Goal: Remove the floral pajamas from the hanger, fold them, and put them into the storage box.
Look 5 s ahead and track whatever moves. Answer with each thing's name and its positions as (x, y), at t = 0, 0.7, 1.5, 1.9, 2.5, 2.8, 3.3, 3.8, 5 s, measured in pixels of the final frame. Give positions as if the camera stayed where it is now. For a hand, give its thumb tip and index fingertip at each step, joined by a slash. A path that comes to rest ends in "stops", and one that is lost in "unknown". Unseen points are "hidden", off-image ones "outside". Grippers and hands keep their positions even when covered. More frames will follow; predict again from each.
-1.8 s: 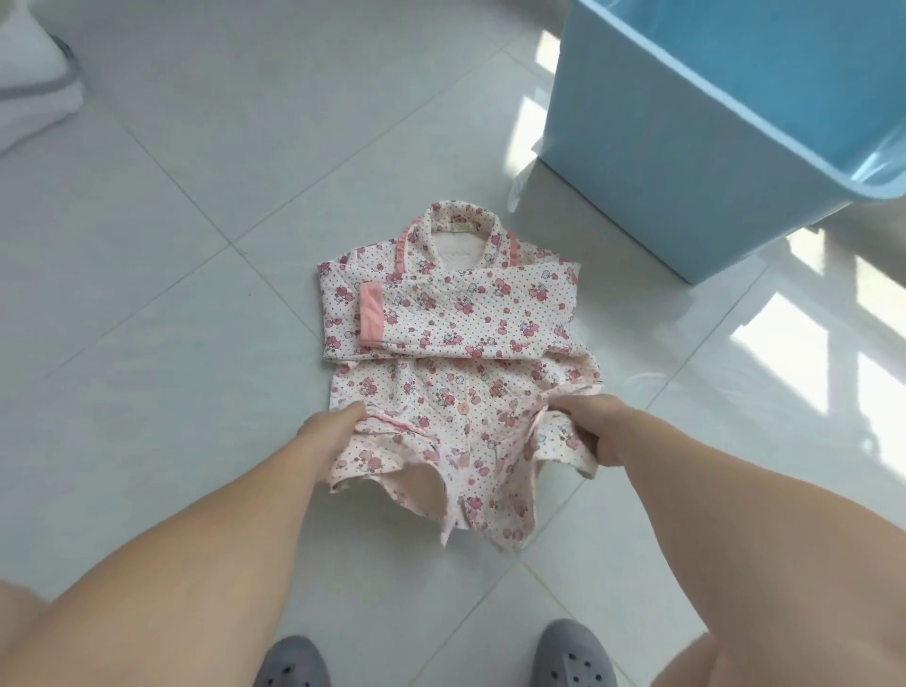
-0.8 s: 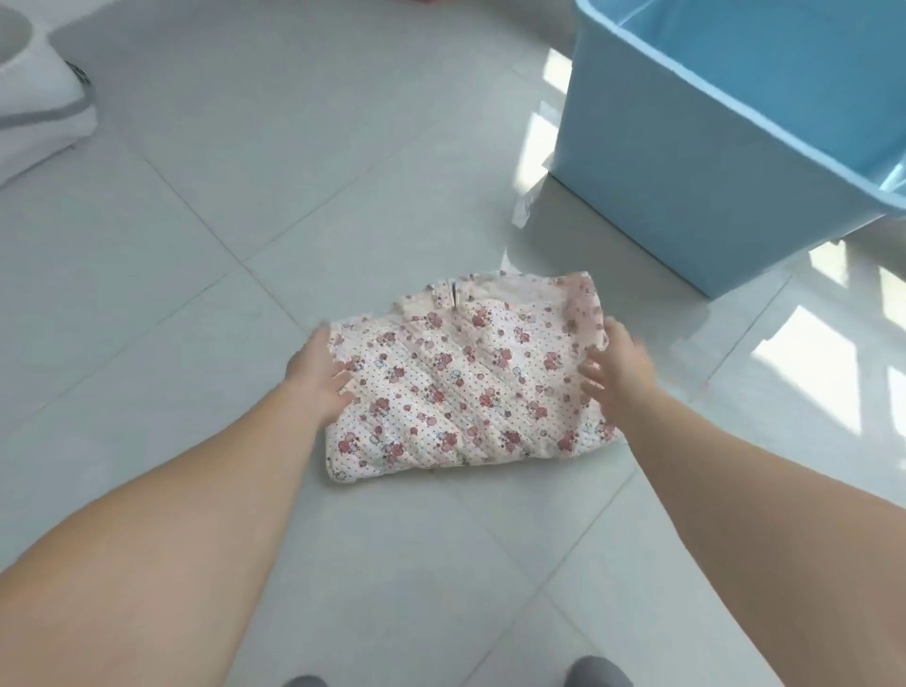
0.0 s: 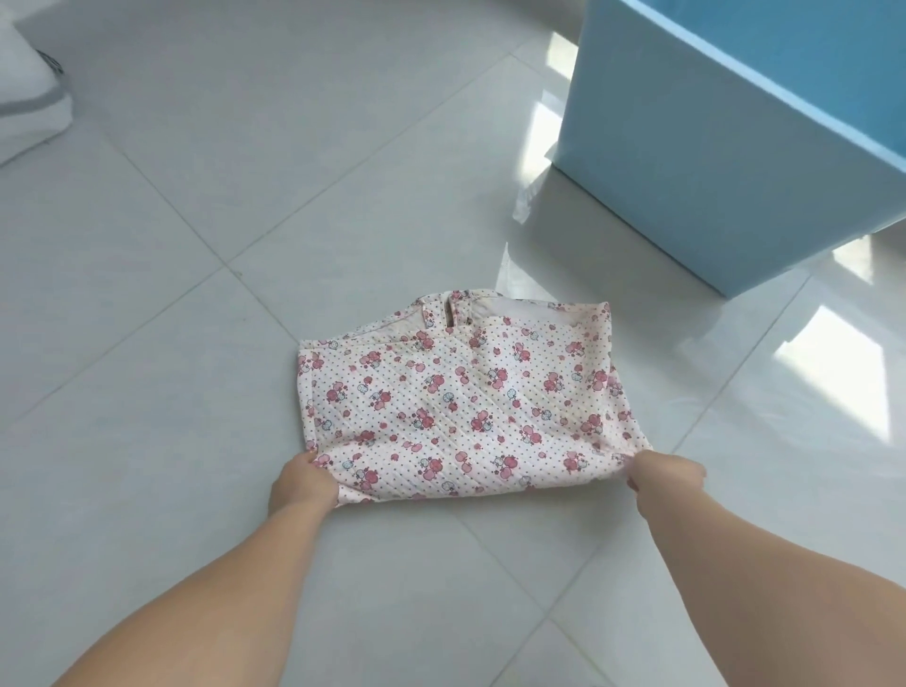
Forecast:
floral pajama top: (464, 401) (456, 438) (453, 420) (451, 424) (517, 405) (492, 417) (442, 420) (436, 421) (449, 433)
left hand: (315, 476)/(312, 457) (424, 371)/(420, 353) (503, 390)/(506, 374) (565, 462)/(537, 391) (538, 454)/(515, 391) (522, 392)/(507, 376) (364, 380)/(368, 408) (407, 428)/(393, 428) (390, 446)/(384, 426)
right hand: (629, 458)/(643, 465) (505, 362)/(492, 342) (601, 391)/(640, 389) (589, 429)/(615, 445) (667, 384)/(681, 396) (543, 368)/(558, 372) (368, 480)/(395, 491) (418, 422)/(433, 432) (439, 451)/(419, 450)

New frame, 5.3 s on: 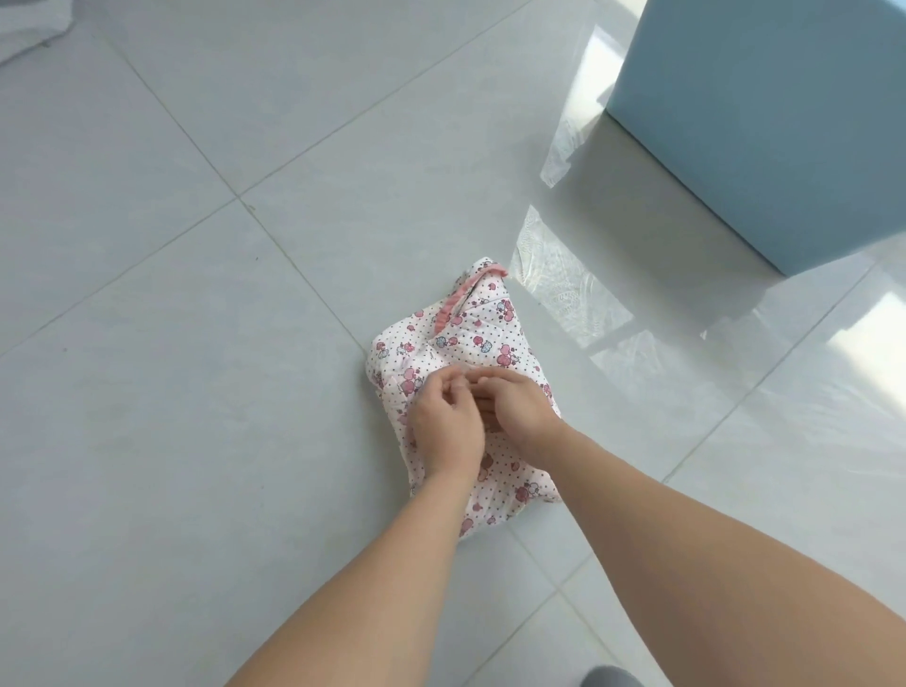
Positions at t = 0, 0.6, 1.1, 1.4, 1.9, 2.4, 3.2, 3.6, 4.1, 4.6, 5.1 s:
floral pajama top: (464, 382) (459, 410) (476, 412) (515, 400) (806, 378) outside (892, 86) (772, 203) (732, 236) (750, 217) (741, 225)
left hand: (452, 385)/(463, 368) (425, 415)/(383, 428) (474, 401)/(472, 439) (513, 375)/(518, 409) unknown
right hand: (479, 389)/(462, 382) (515, 414)/(556, 399) (529, 420)/(534, 410) (613, 407)/(607, 384) unknown

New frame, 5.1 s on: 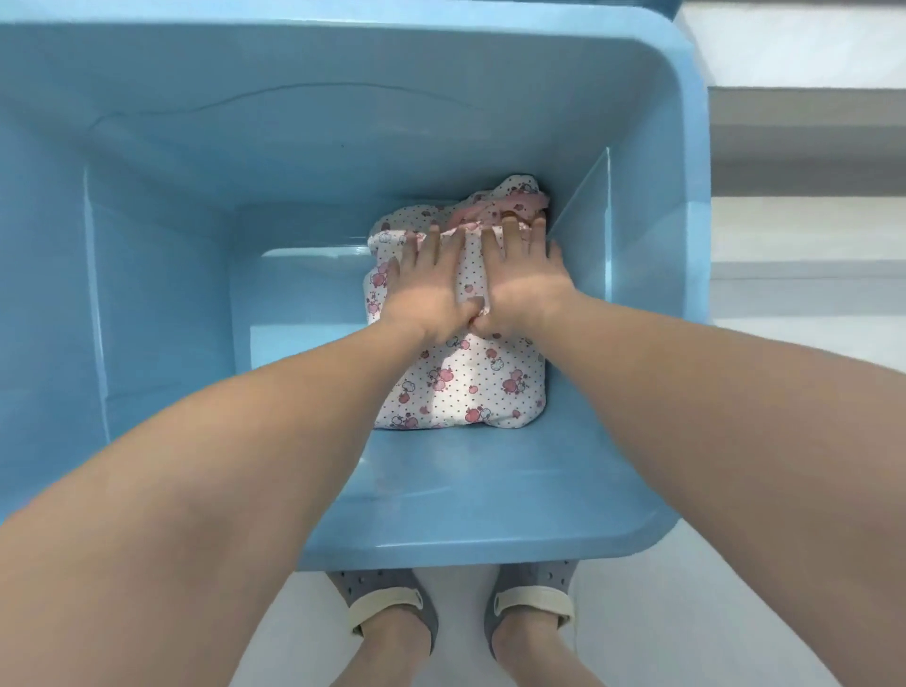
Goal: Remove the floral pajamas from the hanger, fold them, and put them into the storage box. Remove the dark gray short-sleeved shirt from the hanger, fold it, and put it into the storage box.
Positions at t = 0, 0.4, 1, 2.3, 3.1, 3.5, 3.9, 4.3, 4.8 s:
floral pajama top: (460, 312) (459, 311) (454, 314) (464, 352) stops
left hand: (477, 298)/(453, 229) (484, 315)/(440, 225) (448, 406)/(434, 290) (273, 393)/(259, 413) unknown
right hand: (472, 320)/(492, 226) (477, 313)/(497, 231) (471, 324)/(497, 222) (577, 476)/(571, 440) unknown

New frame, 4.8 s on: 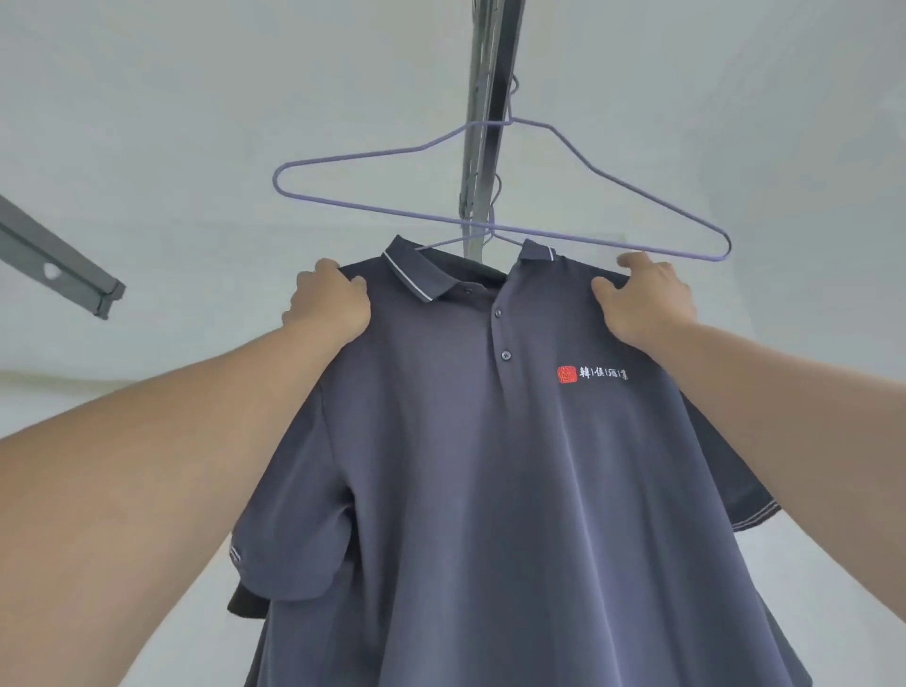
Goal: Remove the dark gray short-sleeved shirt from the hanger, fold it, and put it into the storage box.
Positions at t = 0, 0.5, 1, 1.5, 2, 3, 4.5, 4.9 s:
dark gray polo shirt: (503, 496) (560, 446) outside hidden hidden hidden outside (436, 642)
purple wire hanger: (488, 248) (566, 224) (830, 481) hidden hidden hidden (451, 405) (474, 249)
left hand: (351, 277)/(333, 274) (421, 225)/(428, 231) (589, 402)/(599, 400) unknown
right hand: (601, 279)/(618, 264) (681, 269)/(690, 289) (844, 446)/(861, 486) unknown

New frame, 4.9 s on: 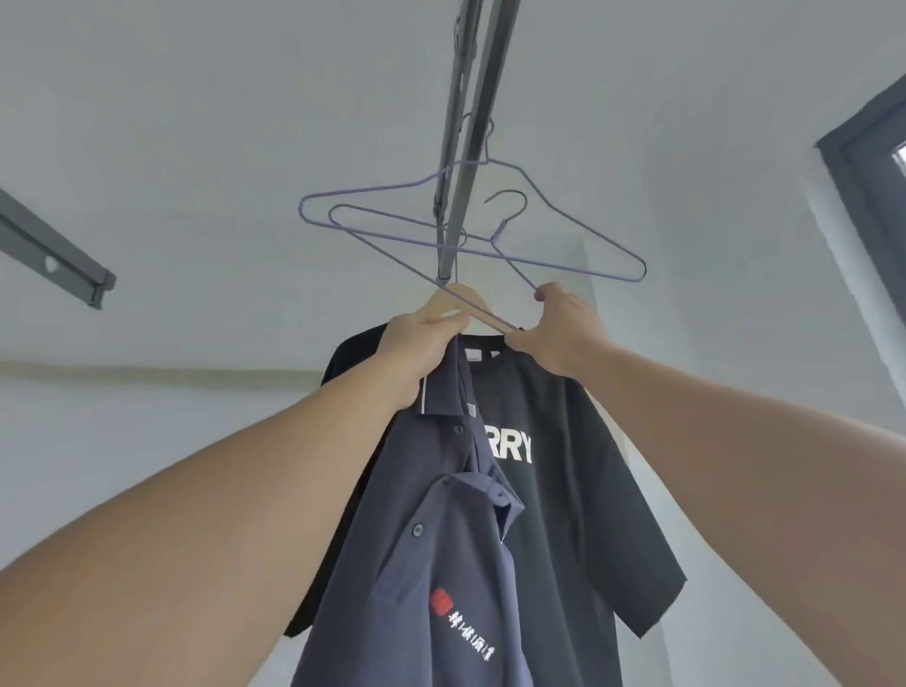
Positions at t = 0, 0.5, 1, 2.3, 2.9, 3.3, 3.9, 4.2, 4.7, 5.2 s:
dark gray polo shirt: (432, 567) (466, 478) outside hidden hidden hidden hidden hidden hidden hidden
purple wire hanger: (467, 266) (462, 248) (465, 259) hidden hidden hidden hidden hidden hidden hidden
left hand: (471, 313)/(466, 331) (470, 289)/(466, 308) (457, 394)/(484, 394) unknown
right hand: (511, 335)/(539, 293) (517, 290)/(519, 243) (535, 426)/(532, 430) unknown

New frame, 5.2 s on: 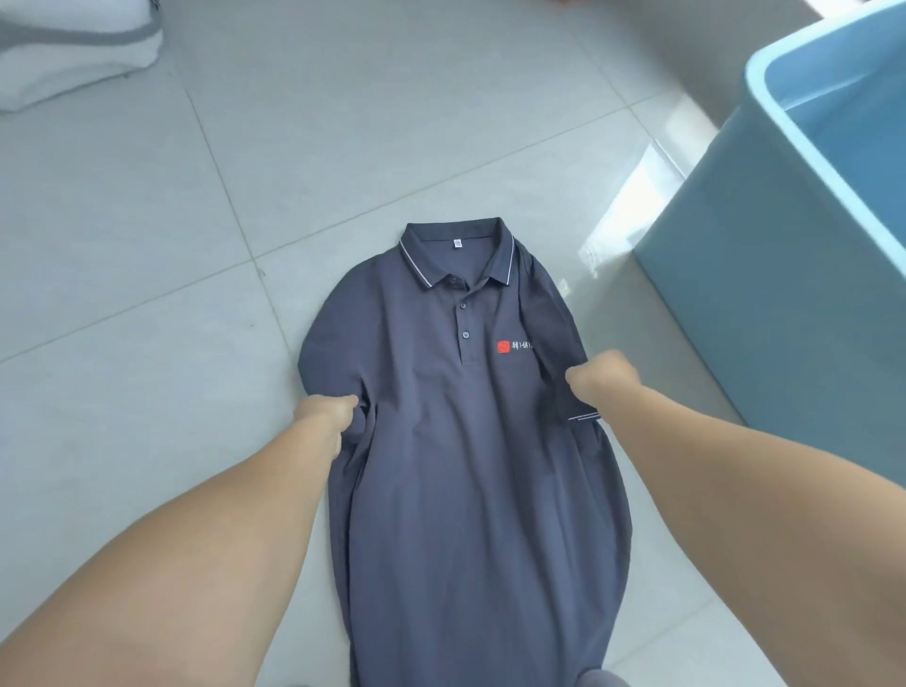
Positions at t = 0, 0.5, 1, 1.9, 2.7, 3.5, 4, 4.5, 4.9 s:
dark gray polo shirt: (470, 453) (474, 450) (467, 452) (482, 440) (529, 437) (519, 438) (491, 438) (484, 446) (494, 478)
left hand: (360, 397)/(337, 408) (300, 373)/(282, 371) (295, 351)/(262, 320) (385, 370)/(351, 358) (644, 268)/(641, 289) (568, 263)/(575, 271) (516, 280)/(482, 264) (562, 386)/(564, 350) (575, 415)/(579, 378)
right hand: (576, 379)/(587, 384) (669, 308)/(671, 286) (440, 318)/(438, 324) (641, 350)/(677, 347) (627, 298)/(638, 285) (695, 329)/(697, 324) (559, 376)/(561, 387) (617, 470)/(617, 475) (625, 546)/(628, 545)

